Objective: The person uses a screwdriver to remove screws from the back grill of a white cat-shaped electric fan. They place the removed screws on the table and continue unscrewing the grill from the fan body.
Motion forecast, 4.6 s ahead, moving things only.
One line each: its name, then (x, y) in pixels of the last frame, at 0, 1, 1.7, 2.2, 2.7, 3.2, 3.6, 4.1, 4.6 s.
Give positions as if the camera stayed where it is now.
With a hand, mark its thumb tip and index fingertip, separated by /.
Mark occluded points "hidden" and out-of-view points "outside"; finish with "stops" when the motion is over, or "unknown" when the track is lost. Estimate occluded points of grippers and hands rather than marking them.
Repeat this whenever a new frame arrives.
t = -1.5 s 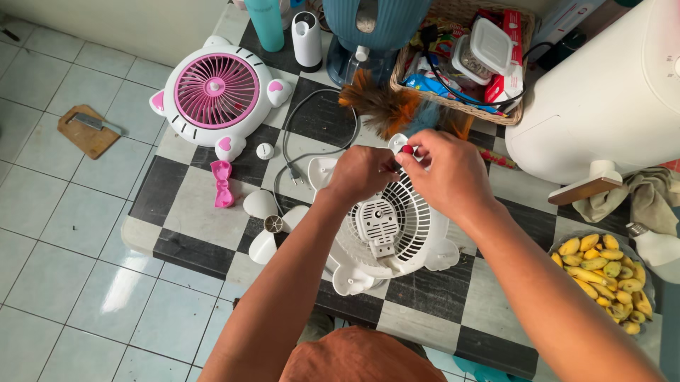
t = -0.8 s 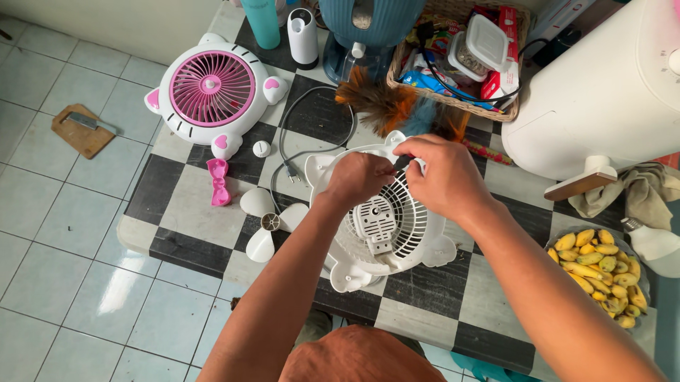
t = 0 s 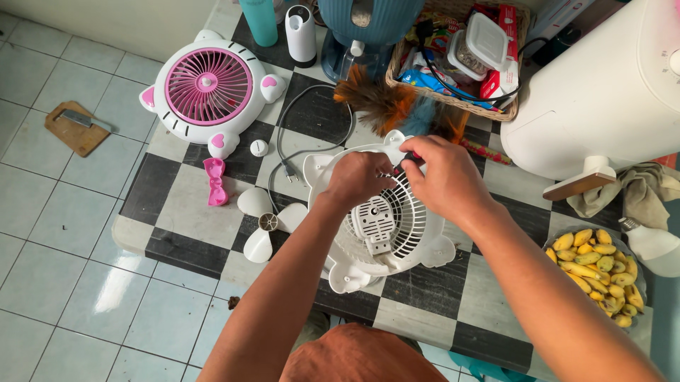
red and black screwdriver: (401, 167) (400, 169) (393, 169) (386, 170) (386, 176) (390, 168) (392, 167) (394, 155) (424, 112)
left hand: (392, 186)/(389, 172) (364, 201)/(367, 183) (364, 205)/(366, 185) (362, 204)/(366, 184) (385, 190)/(384, 184) (386, 188)/(387, 178) (387, 183)/(388, 174) (357, 192)/(375, 173) (337, 145)/(339, 138)
right hand: (402, 163)/(402, 148) (412, 170)/(401, 158) (398, 169)/(392, 150) (388, 173)/(382, 152) (399, 174)/(383, 172) (393, 162)/(393, 149) (396, 165)/(392, 149) (402, 148)/(402, 133) (461, 94)/(462, 73)

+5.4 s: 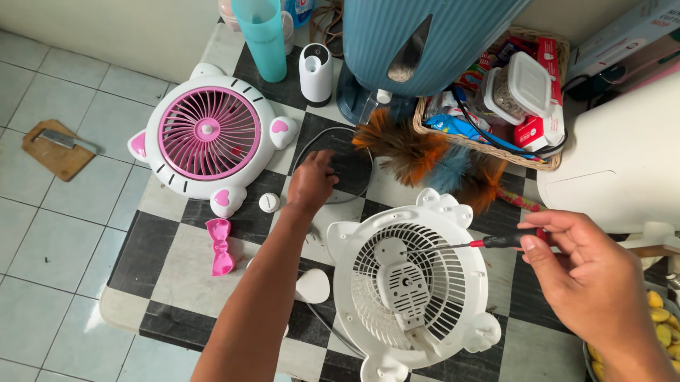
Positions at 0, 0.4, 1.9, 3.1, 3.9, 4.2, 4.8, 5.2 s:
red and black screwdriver: (484, 243) (494, 246) (509, 311) hidden (414, 246) (411, 242) (416, 239) (417, 235)
white fan back grill with motor: (409, 284) (409, 284) (409, 284) (427, 277) stops
left hand: (331, 180)/(333, 155) (300, 182)/(296, 170) (437, 358)/(410, 320) (444, 361)/(444, 339) stops
right hand: (525, 239)/(527, 218) (540, 244)/(535, 229) (519, 306)/(525, 293) (385, 260)/(412, 244) (405, 255)/(402, 234) (405, 251)/(400, 233) (407, 246)/(406, 231) (418, 251)/(403, 234)

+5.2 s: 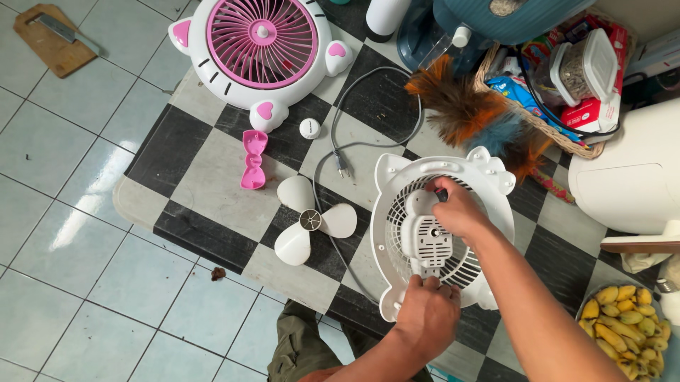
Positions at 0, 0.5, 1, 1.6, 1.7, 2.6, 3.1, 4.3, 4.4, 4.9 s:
red and black screwdriver: (441, 195) (499, 198) (539, 245) (510, 252) (507, 252) (497, 242) stops
white fan back grill with motor: (442, 233) (440, 233) (440, 236) (443, 236) (443, 237) (445, 238) (449, 240) (456, 246) (461, 248) (448, 242)
left hand: (445, 313)/(449, 291) (439, 317)/(446, 295) (436, 316)/(438, 295) (437, 316)/(439, 295) (437, 316)/(439, 297) (436, 315)/(439, 296) (431, 316)/(439, 298) (446, 320)/(442, 299) (455, 314)/(442, 291) (441, 245)/(438, 242)
right hand: (440, 210)/(427, 192) (486, 194)/(484, 197) (557, 243)/(549, 234) (508, 255)/(507, 245) (505, 255)/(504, 245) (494, 245)/(504, 222) (503, 249)/(515, 232) (497, 254)/(503, 238) (498, 250)/(502, 236) (496, 247)/(526, 246)

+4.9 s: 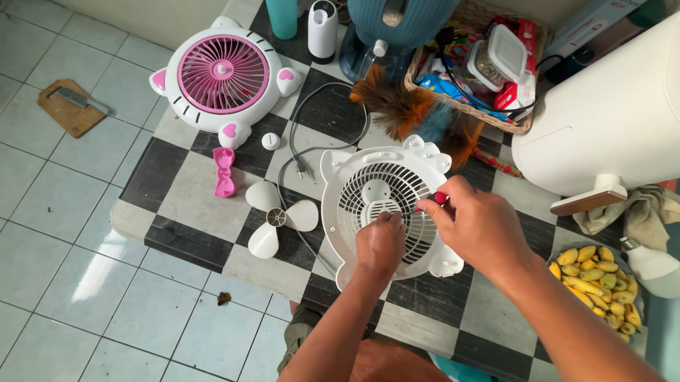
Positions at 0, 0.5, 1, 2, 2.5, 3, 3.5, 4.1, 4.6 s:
white fan back grill with motor: (391, 214) (391, 214) (394, 213) (397, 213) (407, 219) (412, 223) stops
left hand: (402, 227)/(399, 224) (400, 222)/(399, 227) (402, 220)/(399, 225) (403, 221)/(399, 222) (420, 216)/(420, 207) (424, 214)/(426, 198) (428, 213)/(426, 200) (426, 212)/(425, 195) (426, 209)/(423, 192)
right hand: (423, 209)/(449, 204) (439, 214)/(450, 203) (431, 207)/(449, 202) (429, 203)/(441, 195) (431, 215)/(431, 195) (435, 205)/(438, 193) (433, 209)/(430, 188) (425, 206)/(441, 180) (428, 199)/(441, 181)

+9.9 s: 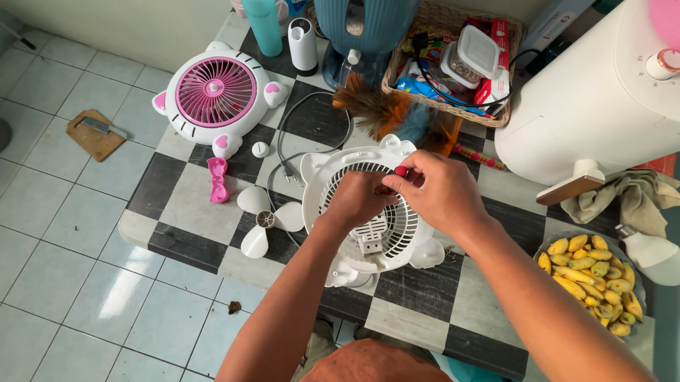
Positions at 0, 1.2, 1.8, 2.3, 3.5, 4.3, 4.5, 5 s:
left hand: (395, 199)/(394, 186) (365, 198)/(375, 180) (391, 201)/(395, 191) (395, 192)/(391, 189) (401, 189)/(394, 180) (369, 233)/(368, 191) (365, 241)/(361, 194) (366, 243)/(362, 196)
right hand: (387, 183)/(403, 171) (407, 184)/(399, 159) (397, 189)/(401, 168) (394, 176)/(394, 162) (392, 172)/(397, 155) (409, 180)/(399, 157) stops

